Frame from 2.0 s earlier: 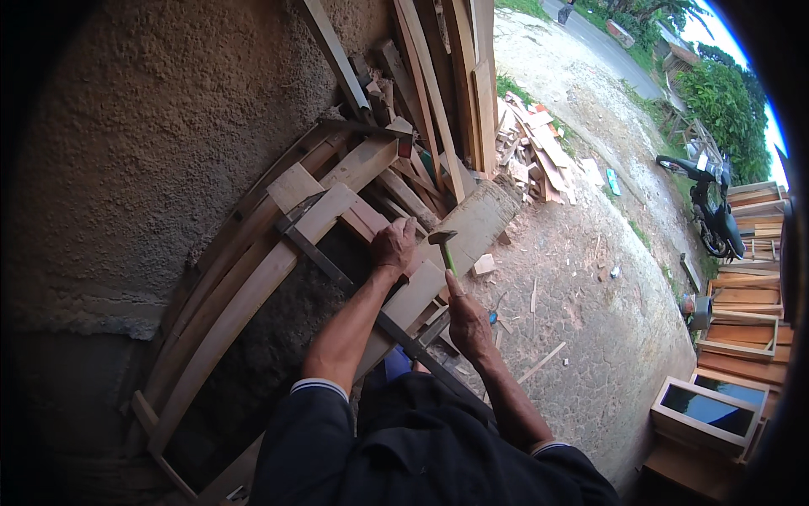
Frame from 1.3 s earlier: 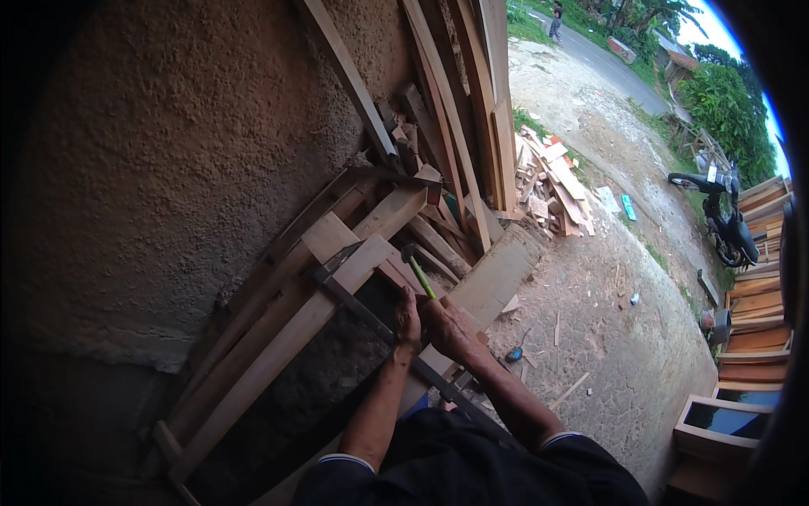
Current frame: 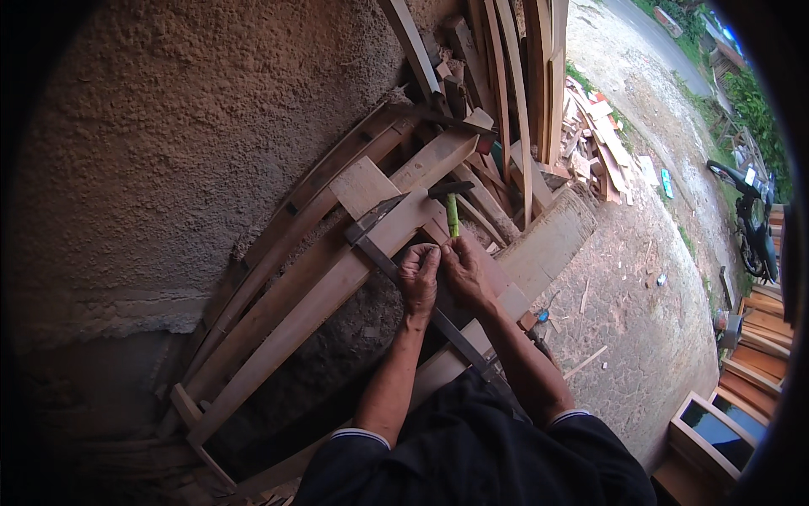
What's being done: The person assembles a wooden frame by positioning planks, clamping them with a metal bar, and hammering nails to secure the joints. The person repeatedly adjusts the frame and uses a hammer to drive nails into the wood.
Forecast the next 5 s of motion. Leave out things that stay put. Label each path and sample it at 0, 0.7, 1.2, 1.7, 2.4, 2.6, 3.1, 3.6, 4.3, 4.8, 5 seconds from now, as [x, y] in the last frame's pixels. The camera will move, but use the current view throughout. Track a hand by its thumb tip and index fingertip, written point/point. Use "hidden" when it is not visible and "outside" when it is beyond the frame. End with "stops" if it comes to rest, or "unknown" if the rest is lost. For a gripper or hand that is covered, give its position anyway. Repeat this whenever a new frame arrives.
hammer with green handle: [453, 213] [500, 222] [463, 216] [449, 216] stops
left hand: [432, 247]/[434, 247] [425, 210]/[422, 210] [424, 211]/[423, 210] [425, 212]/[422, 210] [396, 205]/[391, 206] stops
right hand: [444, 246]/[444, 246] [490, 263]/[489, 251] [477, 263]/[478, 226] [474, 264]/[465, 228] [476, 263]/[468, 225] stops

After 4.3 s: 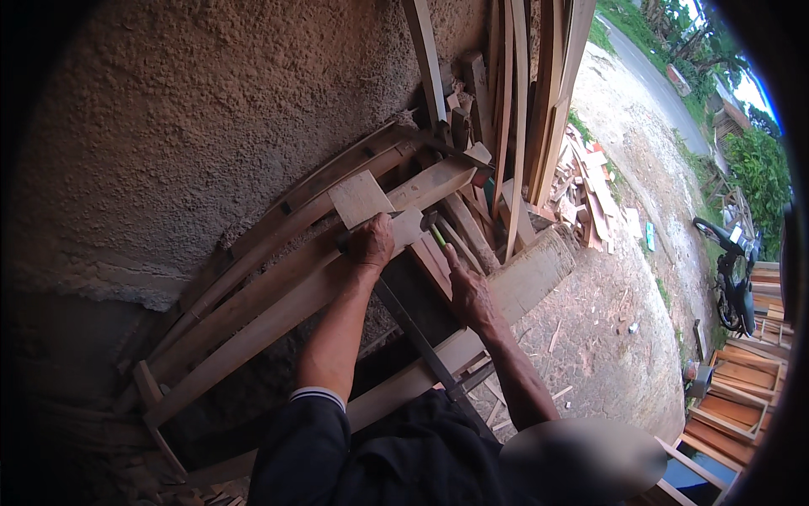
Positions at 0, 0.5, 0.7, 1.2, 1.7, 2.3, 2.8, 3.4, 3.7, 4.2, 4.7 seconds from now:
hammer with green handle: [437, 235] [437, 240] [439, 234] [443, 236] [451, 250] [445, 228] [438, 223] [458, 247] [454, 245] [430, 242] [426, 242]
left hand: [391, 218]/[385, 220] [391, 220]/[384, 222] [391, 219]/[385, 222] [395, 216]/[390, 226] [446, 253]/[455, 273] [419, 264]/[422, 262] [414, 252]/[415, 252] [402, 241]/[402, 240] [403, 238]/[402, 238] stops
right hand: [458, 279]/[453, 243] [458, 283]/[452, 248] [458, 282]/[452, 245] [461, 282]/[448, 249] [452, 293]/[447, 283] [432, 264]/[434, 265] [427, 253]/[427, 252] [446, 288]/[447, 268] [450, 292]/[450, 267] [445, 290]/[443, 255] [451, 290]/[442, 255]

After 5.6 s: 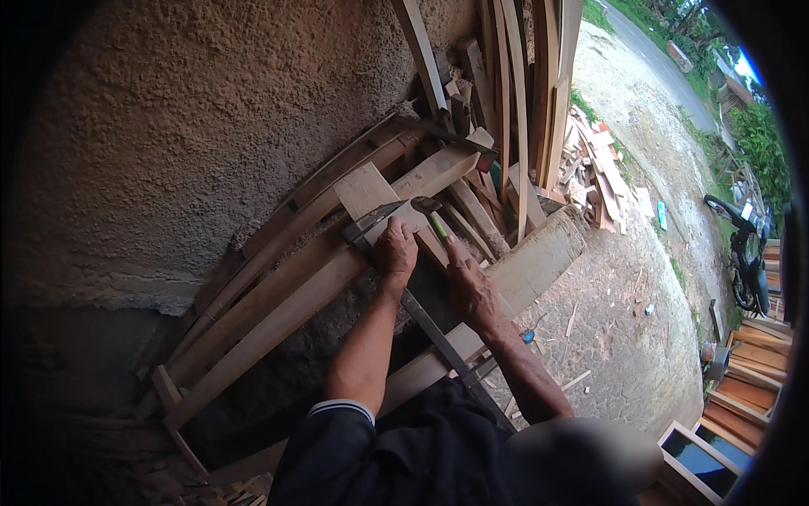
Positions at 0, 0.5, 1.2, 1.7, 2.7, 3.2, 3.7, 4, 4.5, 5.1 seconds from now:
hammer with green handle: [437, 224] [431, 229] [433, 230] [455, 225] [456, 201] [442, 207] [446, 202] [442, 204] [440, 203] [474, 220]
left hand: [405, 223]/[401, 224] [406, 224]/[401, 225] [408, 227]/[402, 226] [422, 224]/[427, 233] [416, 235]/[432, 243] [415, 238]/[419, 241] [417, 238]/[420, 242] [411, 240]/[416, 241] [419, 239]/[421, 239] [412, 216]/[411, 216]
right hand: [456, 272]/[448, 236] [456, 274]/[445, 238] [459, 275]/[447, 241] [453, 272]/[445, 246] [436, 237]/[438, 240] [427, 237]/[428, 243] [430, 240]/[432, 241] [427, 242]/[427, 247] [428, 243]/[430, 240] [461, 261]/[461, 249]

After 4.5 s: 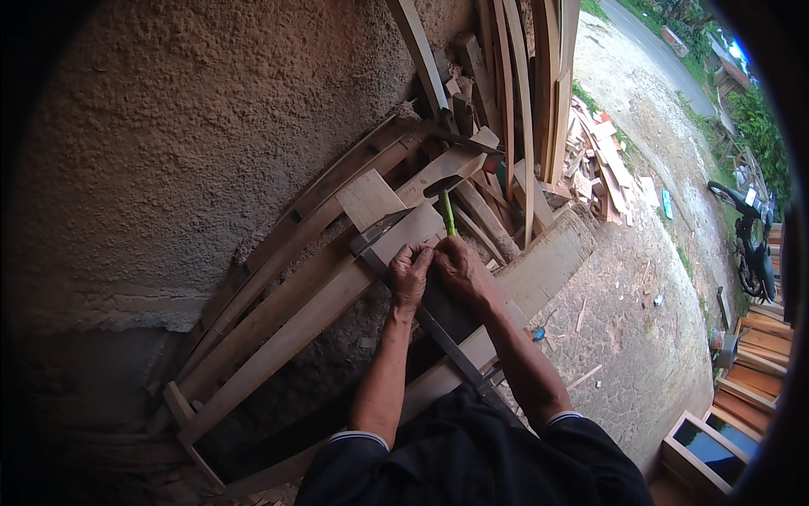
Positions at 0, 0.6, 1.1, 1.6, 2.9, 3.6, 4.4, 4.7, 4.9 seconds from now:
hammer with green handle: [447, 210] [483, 226] [460, 223] [441, 230] [439, 227] [441, 229] [507, 231] [564, 257] [563, 254]
left hand: [428, 248]/[430, 248] [419, 224]/[417, 223] [420, 226]/[419, 224] [420, 227]/[418, 225] [403, 223]/[398, 228] [403, 223]/[398, 227] [399, 219]/[395, 225] [428, 208]/[430, 220] [482, 218]/[496, 235]
right hand: [438, 252]/[439, 248] [472, 269]/[471, 256] [471, 271]/[471, 237] [469, 279]/[457, 243] [470, 274]/[457, 238] [468, 277]/[453, 241] [511, 271]/[520, 242] [553, 282]/[563, 268] [549, 282]/[563, 268]

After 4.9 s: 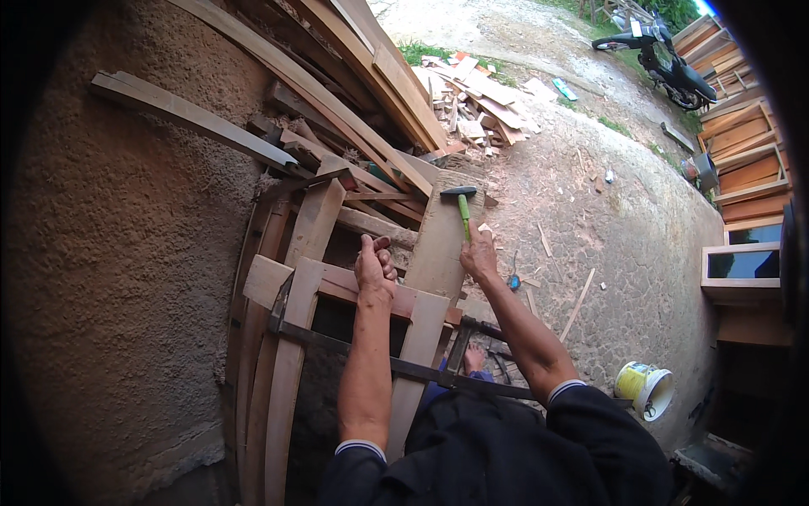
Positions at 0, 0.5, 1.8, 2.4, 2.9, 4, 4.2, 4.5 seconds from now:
hammer with green handle: [464, 211] [465, 223] stops
long metal bar clamp: [411, 369] [411, 369] [411, 340] [406, 337] [412, 359] stops
left hand: [360, 236]/[383, 241] [396, 241]/[415, 234] [436, 347]/[449, 344] [431, 347]/[451, 352] [428, 358]/[434, 353] [431, 353]/[430, 347] stops
right hand: [466, 244]/[472, 223] [472, 272]/[471, 255] [493, 325]/[485, 304] [492, 316]/[485, 296] [487, 334]/[475, 316] [486, 338]/[477, 326] [484, 338]/[477, 314] [489, 338]/[480, 326]

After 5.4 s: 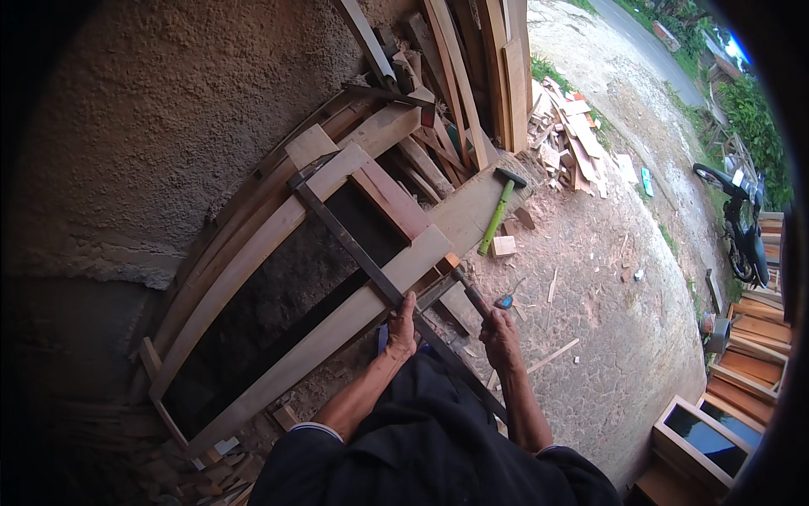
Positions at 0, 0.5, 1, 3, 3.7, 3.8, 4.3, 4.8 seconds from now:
long metal bar clamp: [391, 293] [398, 288] [468, 218] hidden hidden hidden hidden [320, 440]
long wooden frame with glass pane: [284, 301] [284, 301] [291, 296] [274, 317] [272, 327] [273, 328] [252, 332] [200, 348]
left hand: [410, 294]/[415, 298] [417, 285]/[423, 291] [437, 238]/[450, 258] [265, 416]/[285, 408] [267, 399]/[286, 405] [273, 400]/[292, 404] [289, 417]/[282, 412] [201, 484]/[199, 449]
right hand: [496, 313]/[491, 313] [472, 345]/[483, 323] [508, 274]/[516, 279] [330, 246]/[329, 240] [227, 280]/[246, 267] [225, 280]/[241, 267] [209, 316]/[221, 301] [264, 451]/[272, 398]

